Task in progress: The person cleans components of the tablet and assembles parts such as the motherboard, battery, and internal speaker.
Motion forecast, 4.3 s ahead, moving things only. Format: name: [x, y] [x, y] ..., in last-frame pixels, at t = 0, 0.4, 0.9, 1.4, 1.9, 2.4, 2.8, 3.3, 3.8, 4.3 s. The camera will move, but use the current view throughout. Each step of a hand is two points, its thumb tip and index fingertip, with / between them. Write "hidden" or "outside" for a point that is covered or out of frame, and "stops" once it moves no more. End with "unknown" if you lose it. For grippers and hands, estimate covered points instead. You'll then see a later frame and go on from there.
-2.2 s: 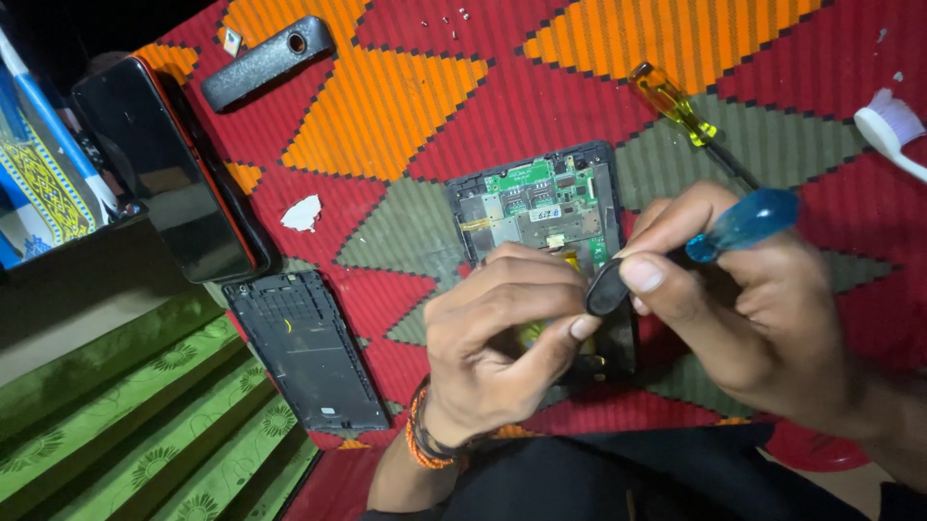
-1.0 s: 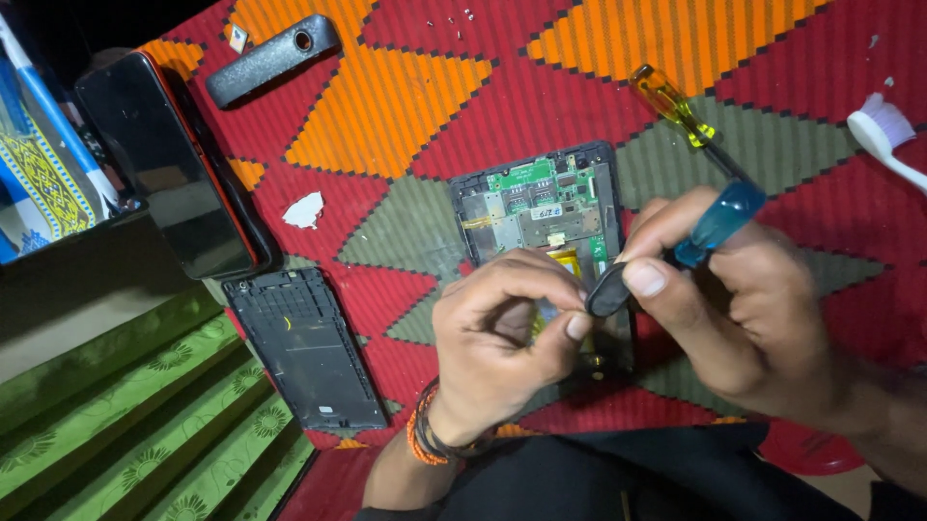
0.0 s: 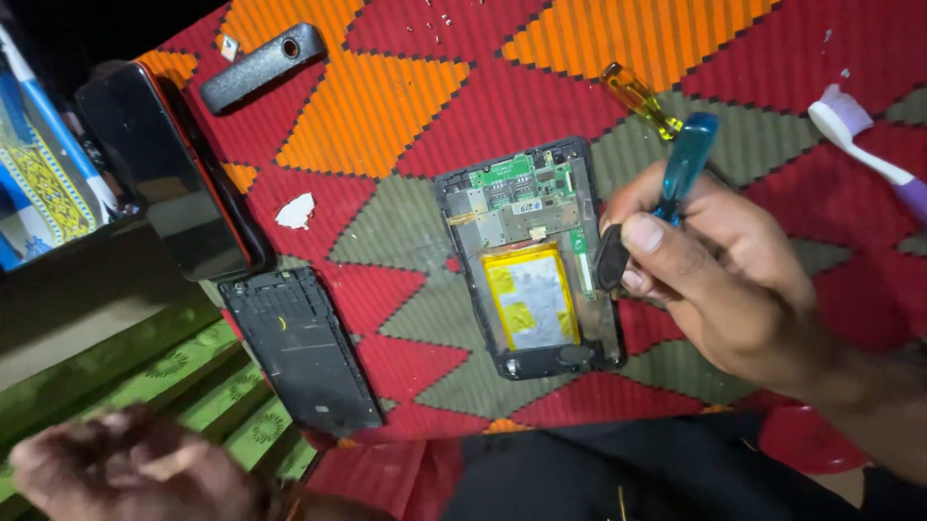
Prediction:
blue-handled screwdriver: [676, 191] [634, 228] [639, 261] [644, 247] [705, 267] [708, 259] [799, 263] outside [754, 61] hidden
yellow-handled screwdriver: [659, 117] [659, 117] [659, 117] [659, 117] [659, 117] [659, 117] [659, 117] [659, 117] [659, 117] [712, 39]
small black oval speaker: [611, 258] [595, 304] [542, 284] [558, 300] [558, 299] [559, 300] [549, 293] [529, 278] [529, 271] [529, 270]
left hand: [22, 463]/[63, 450] [408, 330]/[373, 312] [526, 304]/[520, 255] [556, 339]/[540, 272] [556, 339]/[544, 271] [558, 338]/[546, 270] [547, 336]/[531, 271] [536, 314]/[506, 246] [536, 308]/[509, 237] [537, 311]/[513, 234]
right hand: [643, 231]/[618, 240] [615, 258]/[605, 282] [584, 299]/[582, 268] [622, 278]/[610, 285] [687, 275]/[697, 242] [700, 258]/[696, 234] [889, 247]/[790, 253] outside [742, 66]/[766, 21] [712, 82]/outside

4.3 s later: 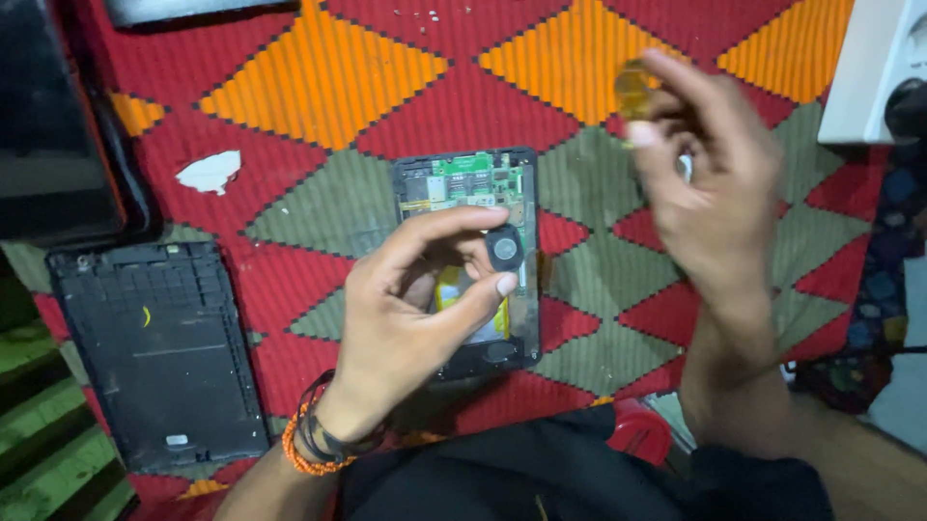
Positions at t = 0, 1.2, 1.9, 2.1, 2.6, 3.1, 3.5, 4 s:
yellow-handled screwdriver: [633, 98] [564, 235] [605, 250] [689, 186] [588, 119] [560, 126] stops
small flat dark metal piece: hidden hidden hidden hidden hidden hidden [533, 256] [517, 244]
right hand: [638, 124]/[651, 67] [625, 209]/[603, 214] [672, 211]/[636, 233] [746, 147]/[683, 180] [610, 132]/[640, 111] [536, 242]/[539, 203] [533, 270]/[564, 245] [525, 251]/[542, 220]

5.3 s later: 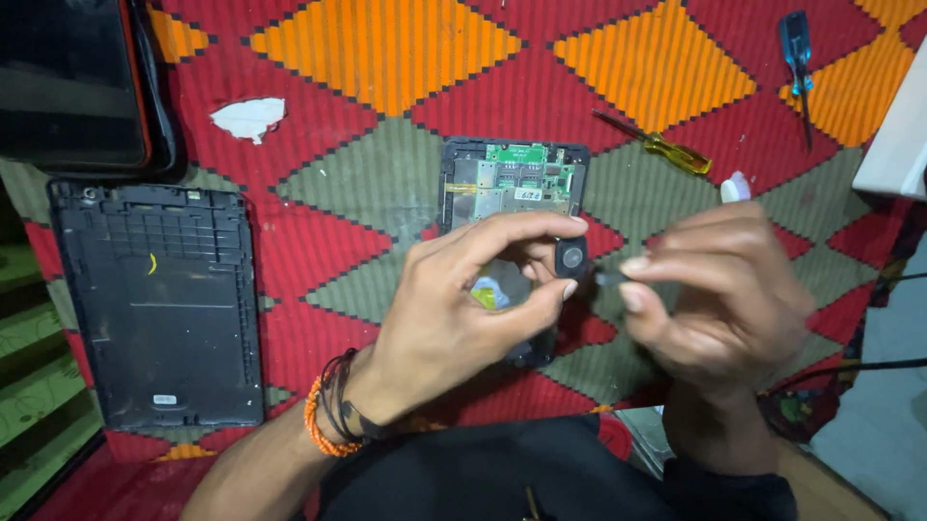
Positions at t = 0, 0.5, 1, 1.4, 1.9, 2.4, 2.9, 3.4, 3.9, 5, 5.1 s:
small black oval speaker: [571, 256] [574, 259] [567, 274] [565, 278] [567, 283] [559, 291] [563, 298] [560, 292] hidden [568, 276] [566, 271]
small flat dark metal piece: [608, 276] [581, 256] [589, 286] [592, 301] [586, 288] [587, 299] [589, 300] [587, 299] [606, 330] [589, 280] [586, 264]
left hand: [564, 289]/[575, 224] [570, 292]/[581, 227] [566, 289]/[584, 243] [567, 289]/[589, 248] [563, 296]/[588, 257] [558, 293]/[591, 260] [566, 301]/[598, 270] [560, 300]/[593, 262] [562, 299]/[590, 273] [553, 288]/[556, 253] [551, 284]/[564, 242]
right hand: [619, 276]/[644, 264] [620, 284]/[648, 253] [587, 282]/[623, 273] [593, 297]/[631, 292] [585, 276]/[619, 269] [592, 302]/[634, 309] [598, 285]/[619, 291] [594, 306]/[636, 311] [610, 343]/[633, 348] [610, 296]/[646, 282] [572, 309]/[625, 262]

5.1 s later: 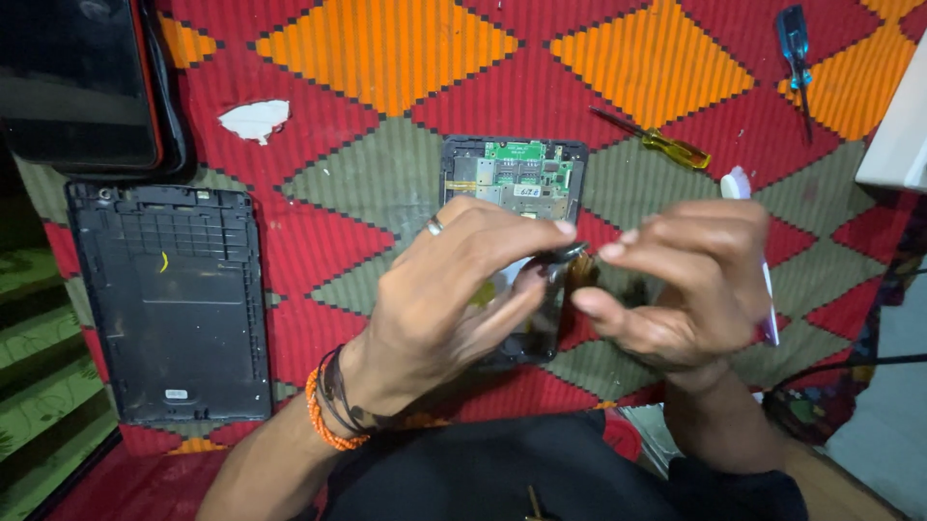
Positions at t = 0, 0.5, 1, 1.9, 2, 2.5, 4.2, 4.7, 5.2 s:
small black oval speaker: [555, 258] [563, 264] [570, 270] [563, 265] [559, 261] [559, 269] hidden hidden hidden
small flat dark metal piece: [575, 250] [622, 231] hidden hidden hidden hidden hidden hidden hidden
left hand: [542, 271]/[551, 228] [535, 255]/[554, 217] [559, 283]/[590, 247] [563, 285]/[579, 245] [559, 282]/[573, 237] [537, 282]/[536, 257] [492, 431]/[519, 405] [493, 433]/[517, 395] outside/[583, 507]
right hand: [565, 296]/[617, 248] [610, 243]/[637, 206] [701, 167]/[722, 138] [679, 153]/[715, 121] [674, 164]/[700, 141] [560, 274]/[577, 252] [617, 305]/[613, 321] unknown

